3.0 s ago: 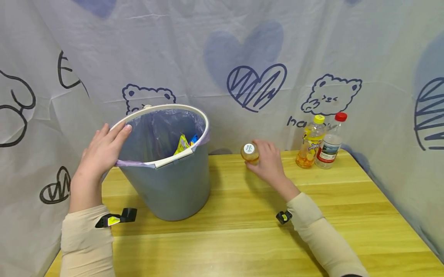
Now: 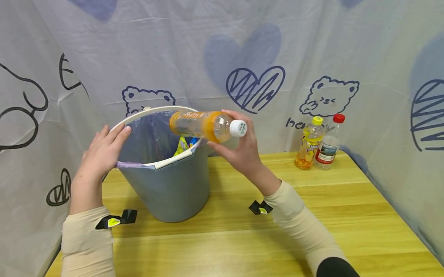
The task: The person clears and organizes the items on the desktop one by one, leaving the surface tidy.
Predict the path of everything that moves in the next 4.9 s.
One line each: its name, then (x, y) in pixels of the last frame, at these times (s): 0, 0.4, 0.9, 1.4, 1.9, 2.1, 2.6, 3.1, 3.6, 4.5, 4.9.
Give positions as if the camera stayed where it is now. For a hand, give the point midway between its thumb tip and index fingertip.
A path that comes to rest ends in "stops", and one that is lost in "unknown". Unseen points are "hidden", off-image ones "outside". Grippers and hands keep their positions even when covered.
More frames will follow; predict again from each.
orange-label bottle with white cap: (203, 125) (197, 126) (182, 135) (175, 154) stops
right hand: (217, 129) (212, 127) (207, 127) (212, 133) (224, 142) (229, 146) (247, 151) (275, 155) (294, 154) (311, 142) (312, 134)

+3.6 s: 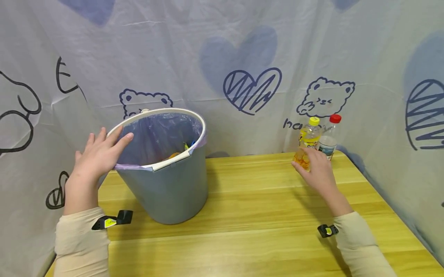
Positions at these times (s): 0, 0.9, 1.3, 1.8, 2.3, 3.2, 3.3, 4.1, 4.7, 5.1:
yellow-label bottle with yellow cap: (307, 144) (307, 144) (307, 144) (307, 144) (306, 145) (305, 145) (304, 145) (297, 150) (286, 150) (278, 150)
right hand: (292, 154) (309, 143) (309, 135) (305, 130) (305, 131) (301, 131) (300, 131) (291, 137) (280, 141) (272, 143)

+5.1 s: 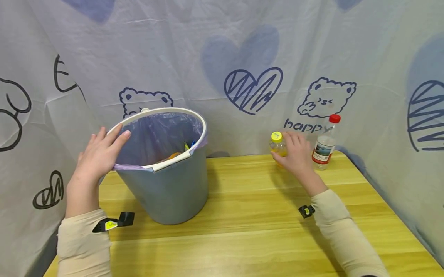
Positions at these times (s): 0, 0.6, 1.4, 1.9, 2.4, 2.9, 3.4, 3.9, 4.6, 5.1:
yellow-label bottle with yellow cap: (278, 148) (266, 149) (246, 145) (243, 137) (237, 131) (233, 128) (224, 125) (214, 124) (202, 125) (187, 125)
right hand: (272, 143) (259, 145) (241, 145) (239, 144) (240, 143) (242, 140) (241, 137) (236, 129) (226, 122) (216, 125)

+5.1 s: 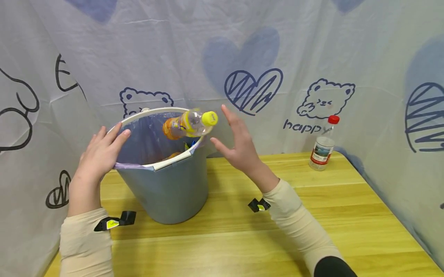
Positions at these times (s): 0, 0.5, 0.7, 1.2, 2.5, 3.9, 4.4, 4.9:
yellow-label bottle with yellow cap: (187, 125) (155, 156) stops
right hand: (217, 125) (216, 130) (218, 133) (231, 139) (278, 145) (321, 139) (325, 134) (324, 128)

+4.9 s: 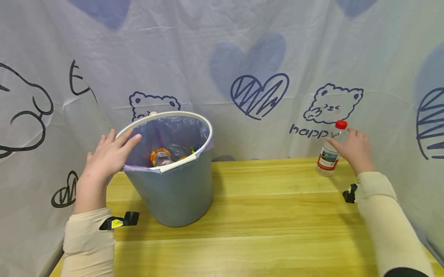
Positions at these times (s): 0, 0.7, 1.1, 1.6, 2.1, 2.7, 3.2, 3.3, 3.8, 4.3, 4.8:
clear water bottle with red cap: (332, 148) (330, 150) (325, 150) (318, 153) (308, 156) (298, 160) (288, 160) (287, 160) (278, 157) (264, 152) (251, 148)
right hand: (331, 133) (326, 134) (318, 139) (310, 143) (300, 148) (292, 152) (281, 153) (279, 153) (268, 151) (254, 149) (244, 148)

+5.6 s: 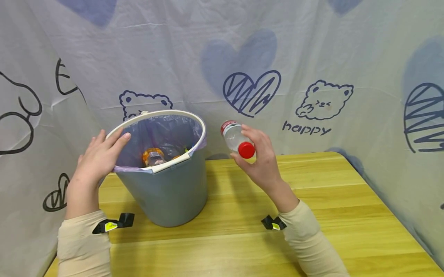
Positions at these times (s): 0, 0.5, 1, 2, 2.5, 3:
clear water bottle with red cap: (236, 137) (233, 130) (220, 123) (203, 125) (179, 141) (182, 143)
right hand: (235, 144) (234, 136) (224, 130) (218, 118) (214, 120) unknown

